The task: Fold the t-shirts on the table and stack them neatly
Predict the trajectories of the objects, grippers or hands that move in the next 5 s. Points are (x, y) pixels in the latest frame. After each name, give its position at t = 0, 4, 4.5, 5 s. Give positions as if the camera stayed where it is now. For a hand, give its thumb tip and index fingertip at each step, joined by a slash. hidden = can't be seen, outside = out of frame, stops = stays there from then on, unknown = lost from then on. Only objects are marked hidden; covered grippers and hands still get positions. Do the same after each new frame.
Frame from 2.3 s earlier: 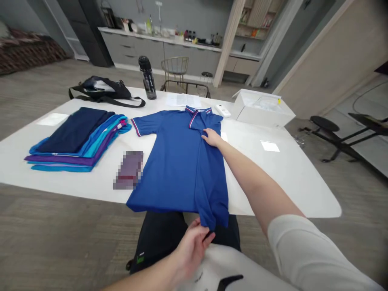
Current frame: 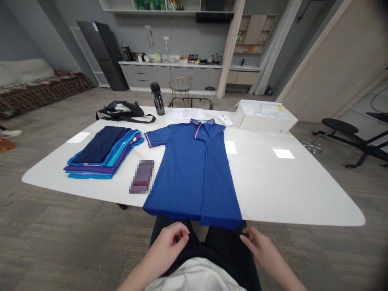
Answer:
royal blue polo shirt: (194, 168) (208, 172) stops
right hand: (241, 237)/(242, 236) (210, 123)/(211, 122) (212, 128)/(214, 125) (204, 132)/(205, 125)

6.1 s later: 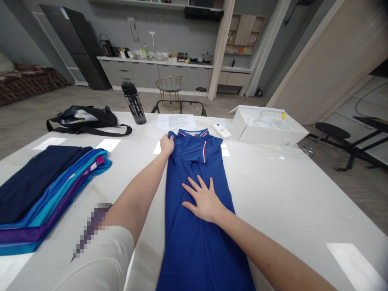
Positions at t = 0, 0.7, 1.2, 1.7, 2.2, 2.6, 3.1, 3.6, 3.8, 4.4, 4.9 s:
royal blue polo shirt: (199, 202) (200, 194) (199, 198) (201, 211) (202, 227) (204, 239) (201, 227) (204, 237) (203, 234) (202, 226) (205, 264)
left hand: (172, 136)/(171, 137) (191, 145)/(187, 138) (195, 151)/(193, 142) (199, 195)/(197, 180) outside/(209, 290) outside outside outside outside outside outside
right hand: (182, 205)/(182, 185) (204, 139)/(205, 139) (204, 143)/(204, 137) (199, 190)/(197, 179) outside/(203, 273) outside outside outside outside outside outside

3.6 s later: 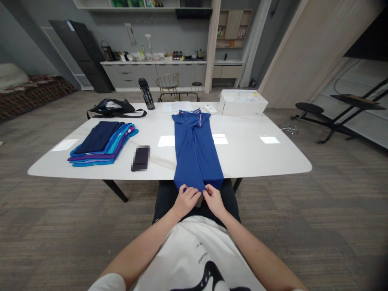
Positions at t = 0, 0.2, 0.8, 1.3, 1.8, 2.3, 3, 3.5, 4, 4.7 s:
royal blue polo shirt: (196, 148) (195, 148) (195, 147) (195, 148) (194, 136) (195, 112) (192, 104) (191, 117) (192, 113) (192, 119)
left hand: (196, 195)/(200, 193) (195, 198)/(198, 193) (184, 186)/(178, 183) (178, 194)/(179, 185) (184, 171)/(187, 170) (181, 141)/(174, 142) (185, 98)/(189, 102) (180, 108)/(179, 110) (186, 107)/(183, 102) (191, 115)/(189, 113)
right hand: (202, 189)/(203, 194) (203, 190)/(205, 194) (213, 184)/(216, 182) (217, 194)/(217, 184) (217, 170)/(211, 168) (217, 138)/(215, 140) (202, 99)/(201, 103) (201, 108)/(201, 110) (197, 109)/(199, 107) (192, 115)/(194, 113)

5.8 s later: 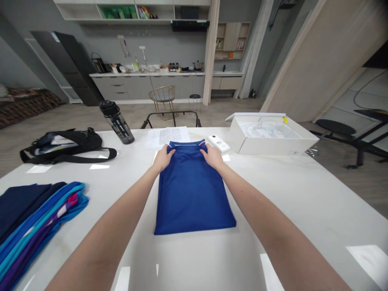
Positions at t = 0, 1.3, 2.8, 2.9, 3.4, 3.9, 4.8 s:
royal blue polo shirt: (192, 188) outside (278, 190) stops
navy t-shirt with patterned print: (19, 206) hidden hidden outside outside hidden hidden
left hand: (174, 150)/(172, 149) outside/(359, 190) unknown
right hand: (201, 149)/(205, 148) outside (92, 239)/(97, 238) (58, 250)/(64, 249) (50, 235)/(53, 238) unknown

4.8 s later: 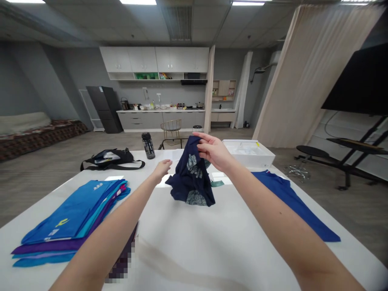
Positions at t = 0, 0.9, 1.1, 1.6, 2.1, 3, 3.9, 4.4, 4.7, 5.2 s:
navy t-shirt with patterned print: (192, 176) (199, 183) (184, 194) (183, 194) (193, 180) (177, 196) (177, 183) (181, 179) (181, 195) (185, 228)
left hand: (172, 160)/(172, 161) (180, 183)/(187, 176) (181, 167)/(183, 169) (176, 163)/(180, 152) (189, 201)/(184, 178) (181, 146)/(185, 135) (142, 132)/(147, 133) (136, 127)/(141, 124) (142, 140)/(147, 138) (180, 212)/(179, 210)
right hand: (197, 146)/(193, 135) (206, 163)/(217, 168) (206, 189)/(209, 187) (182, 171)/(181, 171) (206, 148)/(200, 150) (192, 201)/(189, 180) (210, 187)/(208, 174) (220, 178)/(219, 175) (224, 194)/(213, 203) (207, 244)/(208, 233)

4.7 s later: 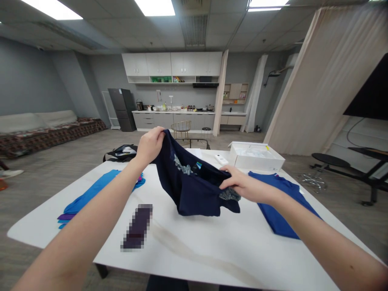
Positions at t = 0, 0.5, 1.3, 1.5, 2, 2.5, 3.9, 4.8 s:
navy t-shirt with patterned print: (194, 182) (194, 214) (193, 210) (192, 209) (191, 210) (191, 210) (204, 199) (204, 167)
left hand: (164, 135)/(168, 134) (190, 199)/(189, 198) (189, 187)/(186, 188) (190, 185)/(185, 188) (189, 189)/(183, 189) (187, 190)/(183, 188) (172, 159)/(164, 168) (158, 123)/(154, 131)
right hand: (230, 185)/(220, 191) (212, 230)/(214, 222) (203, 226)/(200, 213) (196, 220)/(200, 216) (199, 218)/(192, 220) (202, 227)/(202, 211) (238, 194)/(230, 188) (268, 154)/(268, 154)

